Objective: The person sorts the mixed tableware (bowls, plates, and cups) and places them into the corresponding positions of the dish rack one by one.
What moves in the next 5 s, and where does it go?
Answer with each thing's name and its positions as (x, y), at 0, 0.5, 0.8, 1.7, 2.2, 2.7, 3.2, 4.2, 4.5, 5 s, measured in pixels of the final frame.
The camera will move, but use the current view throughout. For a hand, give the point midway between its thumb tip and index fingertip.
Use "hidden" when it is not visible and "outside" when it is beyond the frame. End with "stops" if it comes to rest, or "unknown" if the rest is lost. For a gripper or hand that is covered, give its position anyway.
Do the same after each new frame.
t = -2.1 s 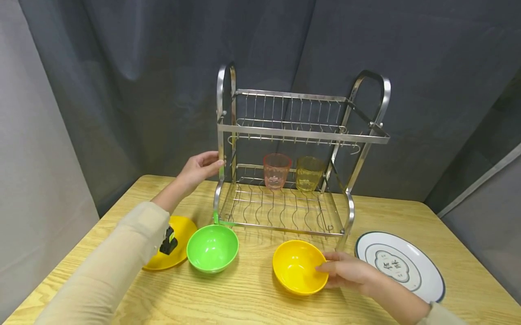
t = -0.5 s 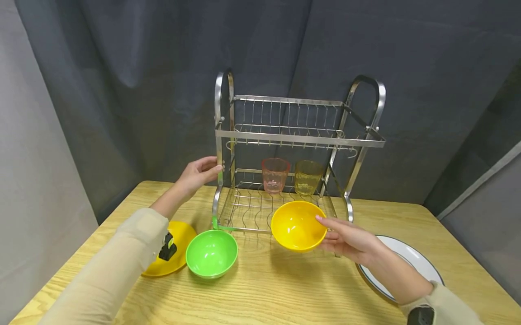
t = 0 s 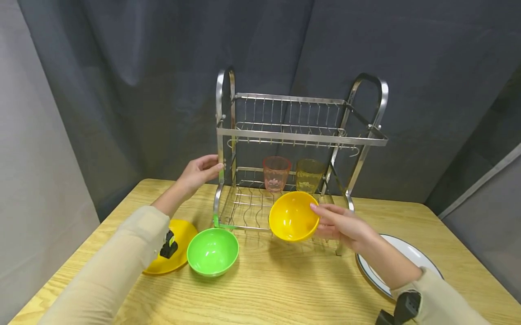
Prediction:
yellow plastic bowl: (294, 217) (299, 208) (302, 207) (318, 210) (319, 211) (319, 210) (314, 208) (310, 211) stops
right hand: (319, 205) (319, 194) (319, 192) (322, 194) stops

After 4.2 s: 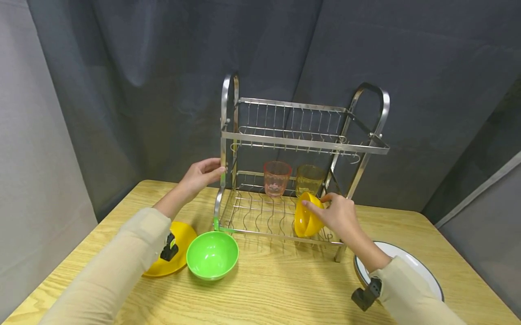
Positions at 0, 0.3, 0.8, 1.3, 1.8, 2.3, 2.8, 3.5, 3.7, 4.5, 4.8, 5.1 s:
right hand: (319, 200) (321, 201) (322, 201) (329, 208) (328, 208) (329, 209) (329, 208) (323, 207) (319, 207) (317, 204) stops

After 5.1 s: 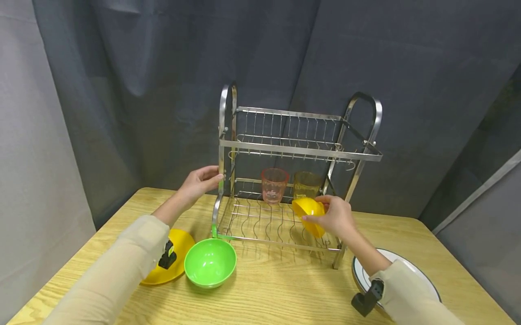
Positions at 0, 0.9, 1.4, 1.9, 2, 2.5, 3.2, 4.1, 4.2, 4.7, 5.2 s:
yellow plastic bowl: (309, 217) (305, 224) (307, 227) stops
right hand: (316, 207) (306, 226) (308, 226) (307, 225) (306, 224) (293, 231) (269, 247) (245, 258) (244, 258) (240, 256) (240, 258)

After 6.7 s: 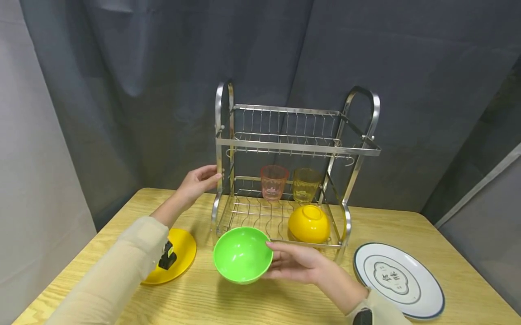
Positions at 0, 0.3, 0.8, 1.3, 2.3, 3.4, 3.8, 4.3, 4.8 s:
green plastic bowl: (243, 255) (252, 253) (257, 244) (262, 234) (272, 214) (276, 209) (275, 215) (270, 214) (268, 218)
right hand: (268, 246) (276, 241) (282, 233) (288, 225) (296, 207) (290, 201) (285, 207) (280, 213) (277, 220)

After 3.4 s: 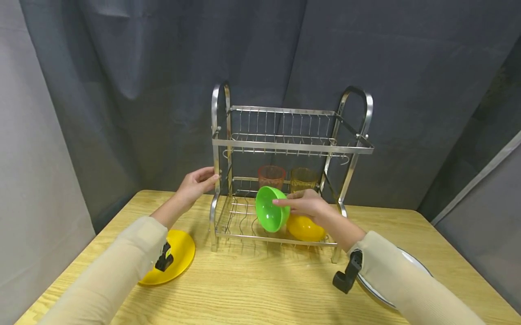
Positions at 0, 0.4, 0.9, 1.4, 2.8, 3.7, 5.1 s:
green plastic bowl: (273, 209) (272, 215) (267, 214) (266, 218) (263, 223) stops
right hand: (286, 201) (282, 207) (277, 213) (275, 219) (275, 224) (300, 229) (382, 260)

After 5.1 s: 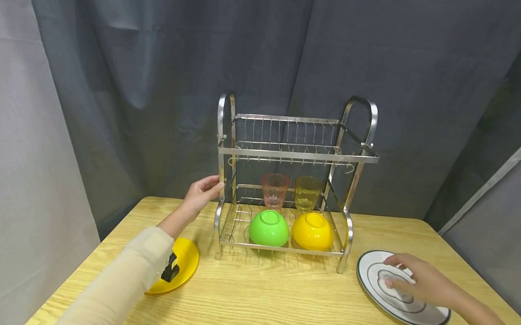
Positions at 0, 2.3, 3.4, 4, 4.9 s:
white patterned plate with dark rim: (401, 287) hidden (411, 257) (409, 238) (424, 206)

